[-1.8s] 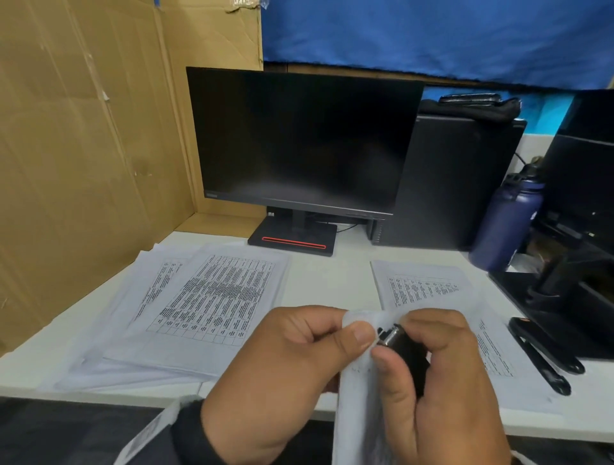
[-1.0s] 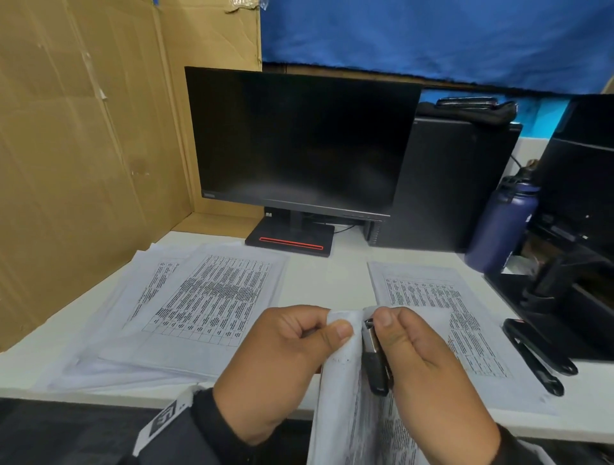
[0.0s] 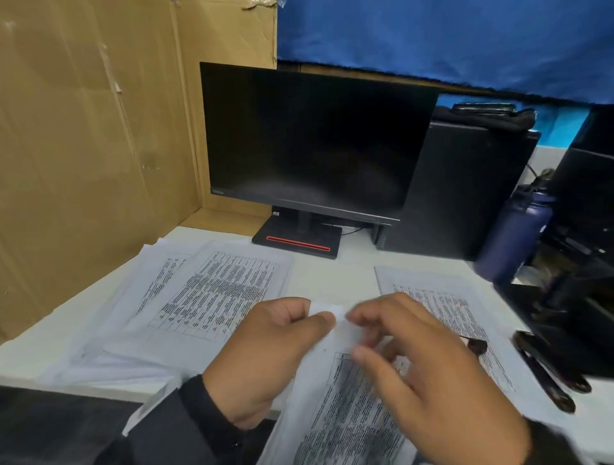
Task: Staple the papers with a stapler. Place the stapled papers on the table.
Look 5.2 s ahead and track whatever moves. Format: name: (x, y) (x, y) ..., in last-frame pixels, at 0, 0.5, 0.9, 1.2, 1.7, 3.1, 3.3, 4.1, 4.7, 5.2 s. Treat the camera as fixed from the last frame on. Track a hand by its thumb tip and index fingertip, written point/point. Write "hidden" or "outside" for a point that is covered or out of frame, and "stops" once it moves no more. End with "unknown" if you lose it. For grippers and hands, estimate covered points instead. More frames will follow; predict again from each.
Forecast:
printed paper packet: (341, 403) (346, 413) (326, 412) (324, 412) (324, 430) hidden hidden (335, 297) (391, 271) (387, 274)
left hand: (338, 314)/(331, 331) (355, 321)/(357, 331) (338, 309)/(334, 328) (338, 312)/(341, 327) (342, 311)/(344, 327) unknown
right hand: (353, 355)/(346, 341) (375, 315)/(376, 340) (352, 333)/(354, 334) (353, 329)/(361, 341) (350, 323)/(351, 329) outside outside (422, 334)/(428, 278) (450, 281)/(454, 271) (420, 301)/(469, 260)

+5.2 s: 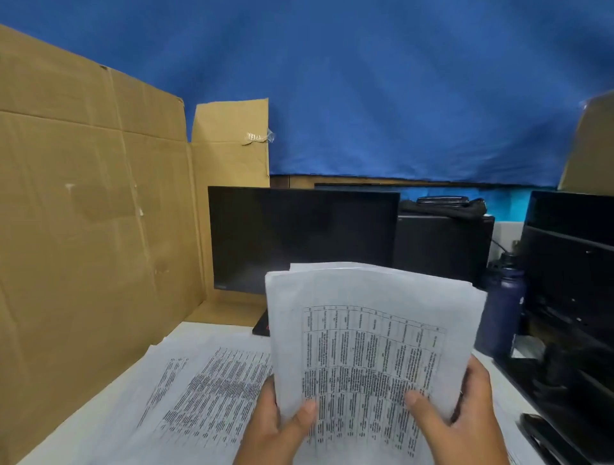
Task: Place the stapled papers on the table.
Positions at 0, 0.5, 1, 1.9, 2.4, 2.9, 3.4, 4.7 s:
printed paper packet: (369, 369) (366, 373) (345, 356) (358, 363) (366, 374) (370, 375) (368, 371) (361, 381)
left hand: (327, 412)/(308, 371) (316, 436)/(315, 393) (319, 345)/(321, 332) (308, 403)/(302, 375) (302, 409)/(308, 390) (315, 411)/(304, 379) (286, 304)/(304, 291) (298, 332)/(310, 326)
right hand: (403, 394)/(437, 351) (413, 382)/(413, 357) (380, 374)/(365, 338) (416, 393)/(417, 360) (448, 289)/(440, 288) (429, 334)/(424, 300) (440, 332)/(415, 302) (427, 322)/(422, 306)

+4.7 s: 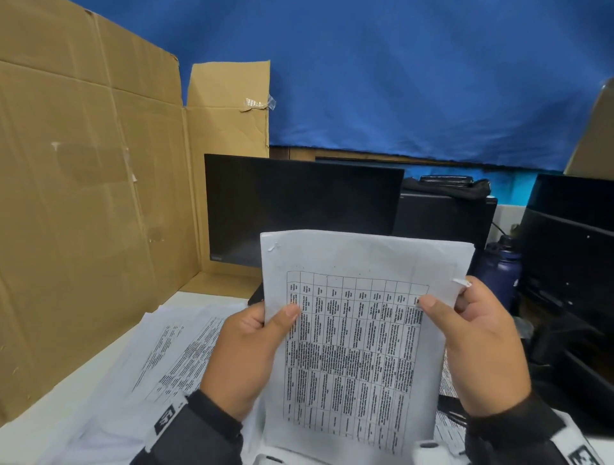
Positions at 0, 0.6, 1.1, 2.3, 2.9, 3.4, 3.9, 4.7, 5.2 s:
printed paper packet: (357, 353) (357, 354) (354, 356) (323, 408) (404, 457) outside outside (340, 402) (409, 361)
small black staple remover: (452, 409) (452, 409) (452, 409) (452, 409) (452, 409) (452, 409) (452, 409) (452, 409) (488, 415)
black stapler: hidden hidden hidden (536, 428) (536, 376) (518, 396) (518, 404) (498, 371) (495, 374)
left hand: (296, 304)/(308, 298) (284, 319)/(303, 311) (288, 332)/(304, 317) (275, 367)/(282, 377) (327, 421)/(336, 422) (351, 450)/outside outside (280, 356)/(287, 361) (353, 331)/(349, 333)
right hand: (427, 298)/(423, 283) (427, 312)/(422, 289) (425, 312)/(421, 289) (507, 399)/(534, 423) (577, 326)/(510, 337) (596, 379)/(486, 352) (595, 403)/(477, 378) (468, 380)/(484, 378) (490, 399)/(494, 390)

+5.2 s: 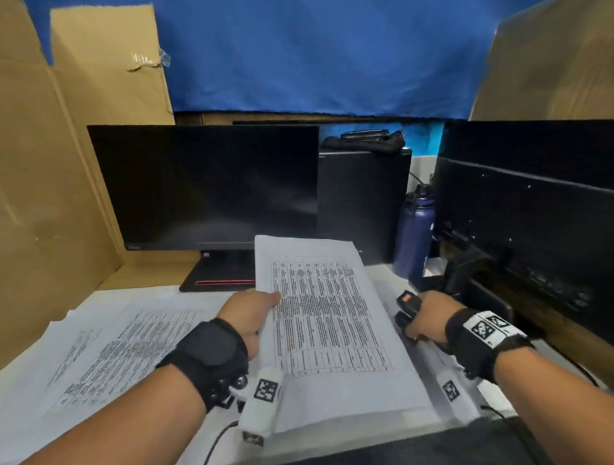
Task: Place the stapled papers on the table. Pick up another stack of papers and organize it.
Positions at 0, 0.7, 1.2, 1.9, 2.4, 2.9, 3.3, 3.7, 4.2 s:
printed paper packet: (326, 316) (370, 338) (359, 340) (315, 350) stops
printed paper packet: (129, 355) (129, 355) (129, 355) (129, 355) (146, 360) (143, 334) (183, 299) (214, 308) (239, 297)
small black staple remover: (405, 348) (439, 346) (425, 343) (418, 338) (405, 342) (383, 347) stops
black stapler: (411, 312) (427, 319) (421, 314) (444, 345) (435, 346) (423, 347) stops
printed sheets with bold logo: hidden hidden hidden hidden hidden (162, 451) (82, 284) (108, 372) (107, 380)
left hand: (281, 298)/(280, 300) (332, 364)/(320, 344) (332, 368)/(314, 339) (248, 371)/(240, 359) (93, 389)/(73, 379) (72, 350)/(70, 346) (99, 333)/(81, 332) (67, 371)/(82, 372) (139, 295)/(147, 272)
right hand: (409, 334)/(414, 325) (418, 340)/(426, 343) (411, 332)/(429, 335) (417, 316)/(438, 317) (330, 341)/(345, 330) (245, 359)/(262, 337) (228, 297)/(229, 283) (252, 272)/(242, 261) (283, 263)/(276, 246)

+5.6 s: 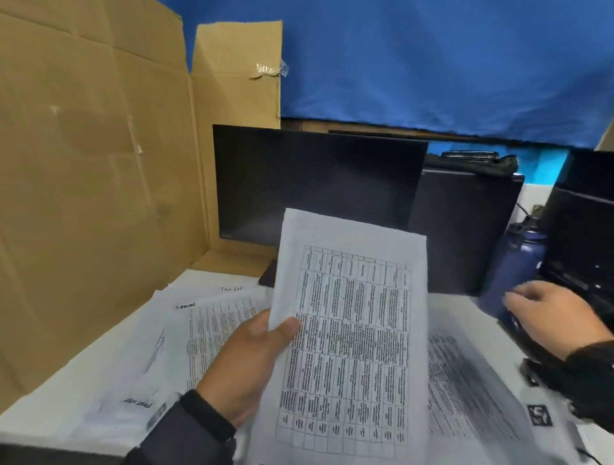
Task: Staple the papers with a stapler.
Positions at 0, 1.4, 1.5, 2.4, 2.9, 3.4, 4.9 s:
printed paper packet: (345, 345) (375, 463) outside outside outside outside outside
small black staple remover: (531, 374) (393, 416) (395, 418) (412, 436) (388, 427) (400, 405) (477, 404)
left hand: (298, 313)/(307, 309) (360, 384)/(375, 394) (364, 384)/(374, 399) (387, 394)/(385, 415) (383, 386)/(374, 418) (359, 382)/(368, 392) (380, 401)/(384, 430)
right hand: (509, 297)/(509, 311) (372, 417)/(380, 394) (375, 418)/(383, 398) (376, 432)/(388, 414) (381, 417)/(388, 406) (391, 395)/(393, 382) (392, 403)/(392, 425)

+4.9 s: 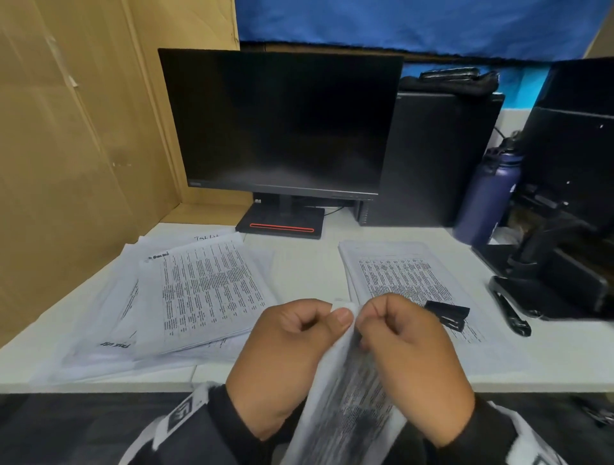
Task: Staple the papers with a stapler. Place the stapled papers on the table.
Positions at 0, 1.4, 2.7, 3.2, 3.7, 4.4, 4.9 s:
printed paper packet: (345, 393) (328, 403) (261, 302) (271, 288) (275, 272) (421, 236) (382, 253)
left hand: (348, 313)/(352, 337) (353, 306)/(353, 326) (196, 187)/(207, 205) (202, 181)/(211, 196) (150, 165)/(168, 173) (331, 155)/(339, 167) (318, 302)/(319, 276)
right hand: (360, 315)/(360, 334) (356, 327)/(362, 345) (342, 451)/(326, 456) (340, 454)/outside (349, 440)/(336, 414) (468, 235)/(466, 226) (443, 282)/(448, 247)

